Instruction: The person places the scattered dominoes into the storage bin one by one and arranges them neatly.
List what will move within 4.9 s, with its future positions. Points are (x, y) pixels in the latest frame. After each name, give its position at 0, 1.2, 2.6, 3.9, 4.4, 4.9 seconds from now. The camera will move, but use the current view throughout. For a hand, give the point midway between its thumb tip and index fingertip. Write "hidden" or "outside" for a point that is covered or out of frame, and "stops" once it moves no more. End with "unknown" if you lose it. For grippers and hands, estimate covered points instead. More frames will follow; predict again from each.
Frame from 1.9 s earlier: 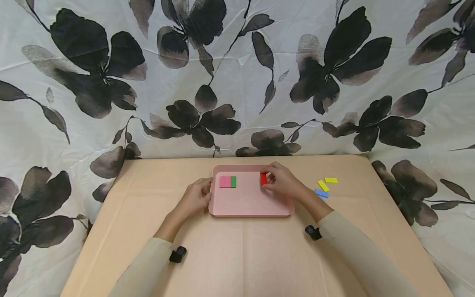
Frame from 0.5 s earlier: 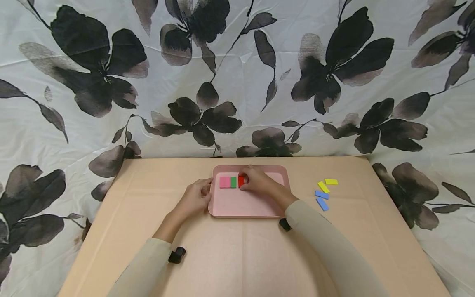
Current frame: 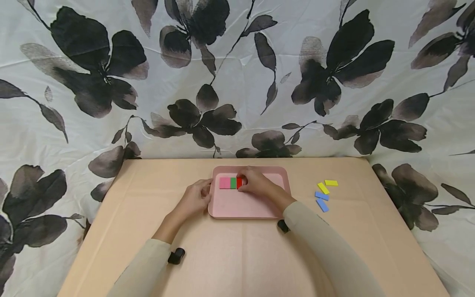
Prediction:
blue domino: (322, 205) (322, 205) hidden (321, 216) (317, 215) (316, 216)
right hand: (236, 185) (234, 189) (291, 194) (320, 217) (315, 217) (315, 219)

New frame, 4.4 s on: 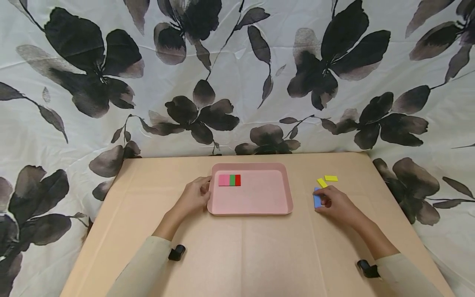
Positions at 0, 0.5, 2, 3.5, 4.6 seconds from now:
blue domino: (317, 201) (316, 202) (288, 185) (244, 184) (242, 183)
right hand: (315, 204) (315, 205) (286, 187) (241, 186) (239, 186)

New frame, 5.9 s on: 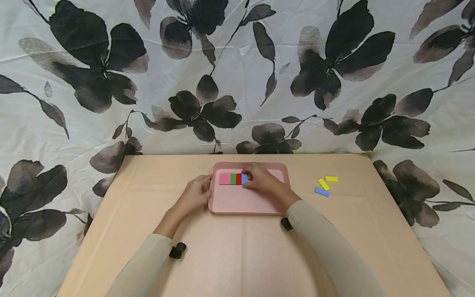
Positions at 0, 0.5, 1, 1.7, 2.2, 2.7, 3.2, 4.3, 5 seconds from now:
blue domino: (322, 191) (322, 191) (322, 191) (322, 191) (322, 191) (321, 188) (320, 188) (315, 185) (296, 173)
right hand: (241, 181) (249, 178) (269, 174) (310, 183) (319, 189) (318, 191) (316, 191) (312, 187) (293, 175)

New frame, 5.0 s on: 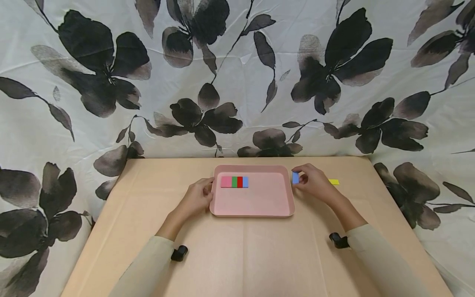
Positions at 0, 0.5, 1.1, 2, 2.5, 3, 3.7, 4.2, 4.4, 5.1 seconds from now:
blue domino: (295, 178) (276, 173) (260, 178) (251, 182) stops
right hand: (293, 180) (274, 175) (258, 180) (248, 185) (247, 184) (246, 184) (246, 186) (247, 186) (251, 182) (290, 177)

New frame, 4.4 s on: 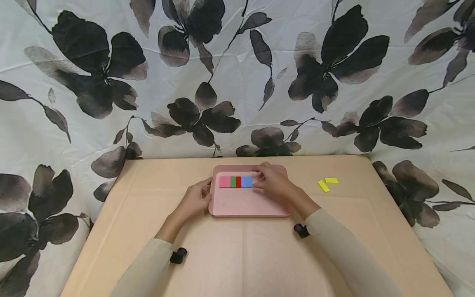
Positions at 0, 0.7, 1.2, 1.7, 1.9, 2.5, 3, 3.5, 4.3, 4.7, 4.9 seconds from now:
yellow domino: (324, 186) (324, 186) (324, 186) (324, 186) (323, 186) (320, 185) (318, 184) (312, 180) (287, 175) (274, 175) (269, 176)
right hand: (251, 179) (289, 173) (316, 181) (321, 187) (321, 188) (319, 187) (318, 187) (311, 183) (286, 178) (272, 178) (267, 179)

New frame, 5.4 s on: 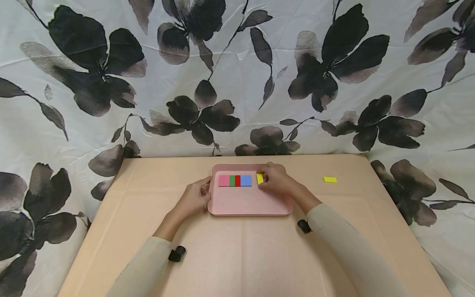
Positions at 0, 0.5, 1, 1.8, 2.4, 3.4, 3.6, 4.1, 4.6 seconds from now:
right hand: (257, 181) (252, 181) (251, 183) (250, 182) (250, 181) (273, 172) (288, 171) (318, 174) (327, 178)

